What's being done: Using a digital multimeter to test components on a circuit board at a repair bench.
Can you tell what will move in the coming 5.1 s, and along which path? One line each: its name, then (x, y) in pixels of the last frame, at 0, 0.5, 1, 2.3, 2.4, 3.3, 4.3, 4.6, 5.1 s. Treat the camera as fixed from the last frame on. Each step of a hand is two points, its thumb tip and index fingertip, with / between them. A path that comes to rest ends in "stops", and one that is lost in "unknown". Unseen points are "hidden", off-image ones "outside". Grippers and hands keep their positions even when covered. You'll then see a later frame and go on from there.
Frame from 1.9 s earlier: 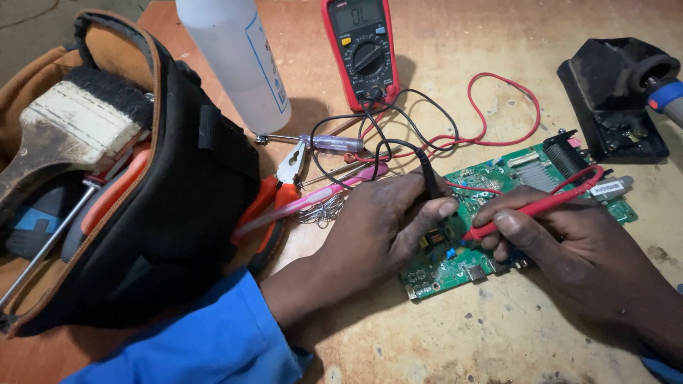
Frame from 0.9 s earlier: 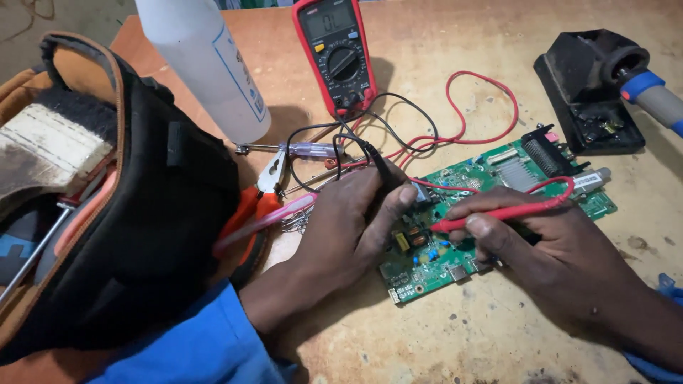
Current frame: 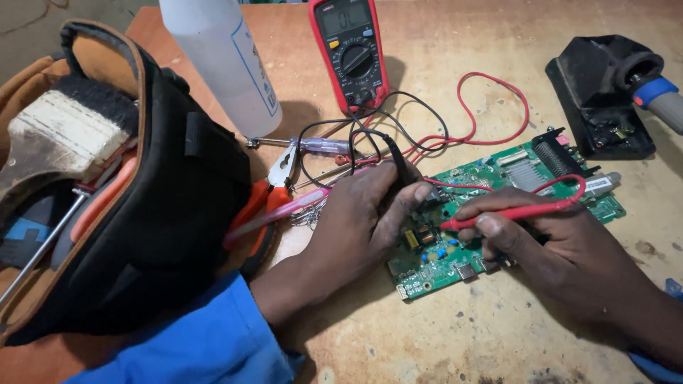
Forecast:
red multimeter probe: (506, 215) (508, 214) (508, 214) (507, 211) (516, 205) (509, 214) stops
black multimeter probe: (401, 166) (401, 164) (401, 162) (396, 166) (390, 166) (426, 185) (433, 185) (430, 190) (417, 184)
left hand: (425, 190)/(392, 206) (424, 189)/(393, 204) (424, 189)/(392, 202) (422, 187)/(406, 199) (419, 180)/(417, 193) (442, 212)/(418, 215) (447, 214)/(442, 210) (447, 214)/(401, 229) (440, 206)/(394, 224)
right hand: (483, 216)/(456, 221) (483, 217)/(458, 221) (483, 217)/(457, 222) (485, 211)/(455, 220) (493, 206)/(464, 218) (487, 214)/(463, 228) (489, 213)/(467, 232) (493, 210)/(468, 236) (494, 215)/(467, 228)

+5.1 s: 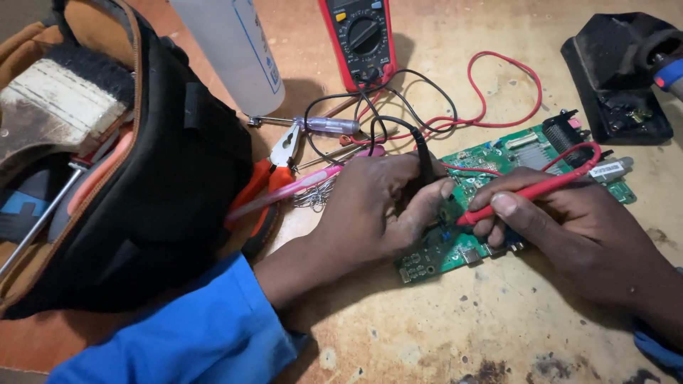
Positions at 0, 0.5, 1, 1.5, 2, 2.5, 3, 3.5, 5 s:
red multimeter probe: (521, 196) (520, 201) (522, 195) (523, 184) (491, 206) (488, 209) (490, 206) (486, 209) (494, 205)
black multimeter probe: (426, 163) (421, 164) (423, 160) (366, 124) (368, 128) (373, 129) (374, 130) (374, 129) (385, 145)
left hand: (450, 185)/(400, 204) (445, 183)/(415, 208) (445, 182)/(437, 187) (390, 132)/(392, 152) (385, 145)/(371, 169) (390, 148)/(380, 167) (390, 149)/(378, 166) (392, 149)/(375, 169) (402, 162)/(375, 183)
right hand: (503, 198)/(473, 212) (502, 199)/(475, 211) (504, 192)/(474, 209) (509, 187)/(493, 175) (486, 209)/(451, 193) (481, 216)/(448, 199) (483, 210)/(452, 196) (480, 216)/(450, 199) (485, 209)/(458, 192)

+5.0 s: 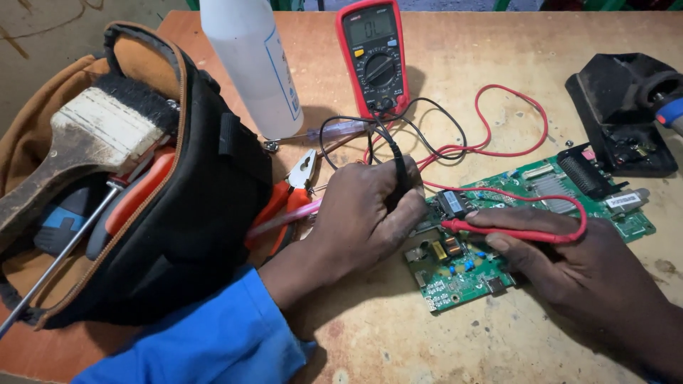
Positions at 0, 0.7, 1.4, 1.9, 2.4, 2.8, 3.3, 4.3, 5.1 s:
red multimeter probe: (505, 233) (488, 182) (487, 200) (489, 207) (489, 208) (487, 207) (485, 216) stops
black multimeter probe: (401, 174) (388, 160) (390, 161) (391, 165) (391, 164) (391, 163) (391, 166) (394, 167) (395, 169)
left hand: (418, 190)/(391, 209) (403, 172)/(386, 193) (404, 179)/(392, 192) (405, 179)/(392, 195) (406, 180)/(386, 199) (405, 179)/(386, 198) (408, 181)/(382, 200) (409, 185)/(389, 202) (407, 188)/(398, 199)
right hand: (497, 237)/(470, 219) (461, 191)/(457, 192) (464, 200)/(446, 204) (450, 213)/(443, 217) (451, 215)/(443, 215) (450, 215)/(441, 221) (446, 218)/(439, 220) stops

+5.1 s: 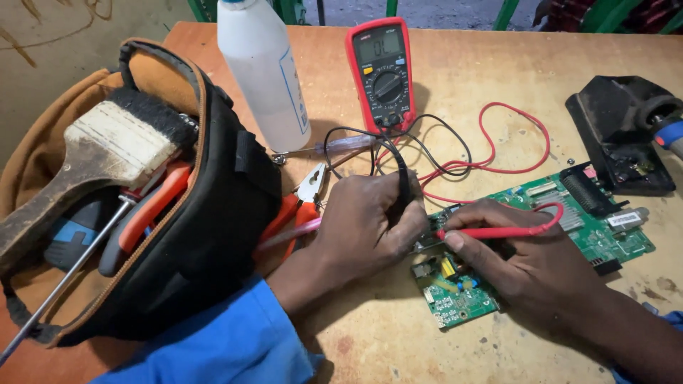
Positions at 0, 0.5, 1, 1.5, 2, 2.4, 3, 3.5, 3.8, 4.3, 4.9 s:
red multimeter probe: (492, 233) (492, 233) (492, 229) (492, 229) (493, 229) (494, 228) (512, 213) (509, 209) (506, 210) (520, 209) (499, 213)
black multimeter probe: (404, 187) (412, 189) (404, 184) (405, 187) (403, 184) (406, 185) (403, 183) (390, 171) (397, 172) (393, 166) (397, 165)
left hand: (416, 205)/(407, 216) (420, 211)/(399, 223) (415, 204)/(392, 220) (417, 204)/(392, 222) (415, 203)/(388, 220) (416, 203)/(393, 220) (416, 199)/(394, 216) (407, 172)/(387, 199) (415, 180)/(389, 200) (409, 172)/(383, 198) (414, 176)/(386, 192)
right hand: (452, 234)/(445, 236) (451, 235)/(442, 233) (451, 232)/(444, 238) (452, 232)/(446, 236) (454, 233)/(446, 232) (453, 233)/(447, 233) (474, 213)/(467, 214) (474, 205)/(466, 220) (473, 205)/(463, 213) (486, 200)/(460, 214) (470, 213)/(448, 235)

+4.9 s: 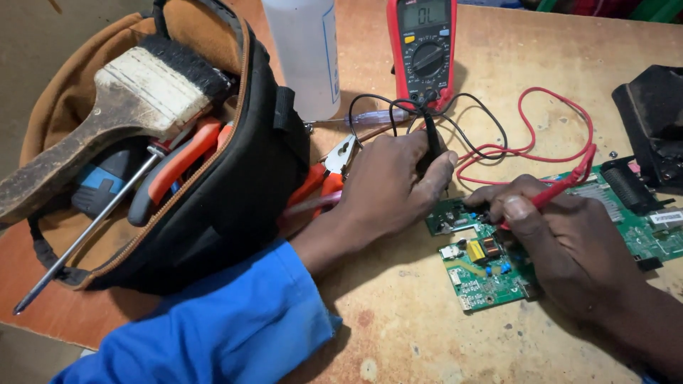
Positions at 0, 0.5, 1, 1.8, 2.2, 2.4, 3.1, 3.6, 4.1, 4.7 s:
red multimeter probe: (542, 198) (568, 200) (540, 206) (532, 209) stops
black multimeter probe: (433, 143) (434, 144) (439, 147) (442, 149) stops
left hand: (451, 155)/(418, 171) (452, 155)/(417, 176) (458, 162)/(433, 183) (462, 165)/(437, 186) (466, 168)/(437, 188) (466, 168)/(436, 189) (468, 166)/(430, 189) (469, 168)/(435, 190) stops
right hand: (513, 196)/(481, 219) (552, 187)/(502, 214) (505, 201)/(483, 197) (491, 206)/(479, 203) stops

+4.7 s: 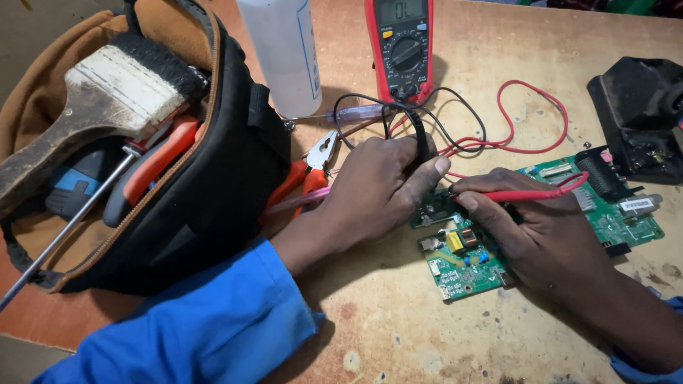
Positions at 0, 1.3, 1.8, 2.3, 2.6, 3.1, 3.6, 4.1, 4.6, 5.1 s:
left hand: (444, 161)/(414, 183) (445, 159)/(418, 182) (445, 162)/(413, 183) (447, 162)/(414, 184) (444, 161)/(411, 185) (446, 163)/(412, 185) (447, 163)/(413, 185) (446, 162)/(410, 185) (442, 158)/(395, 182) (432, 150)/(403, 174)
right hand: (467, 197)/(453, 194) (466, 198)/(453, 194) (466, 197)/(453, 195) (469, 198)/(454, 193) (468, 197)/(453, 193) (467, 196)/(454, 196) (468, 195)/(453, 195) (468, 195)/(456, 194) (465, 196)/(449, 180) (478, 188)/(460, 186)

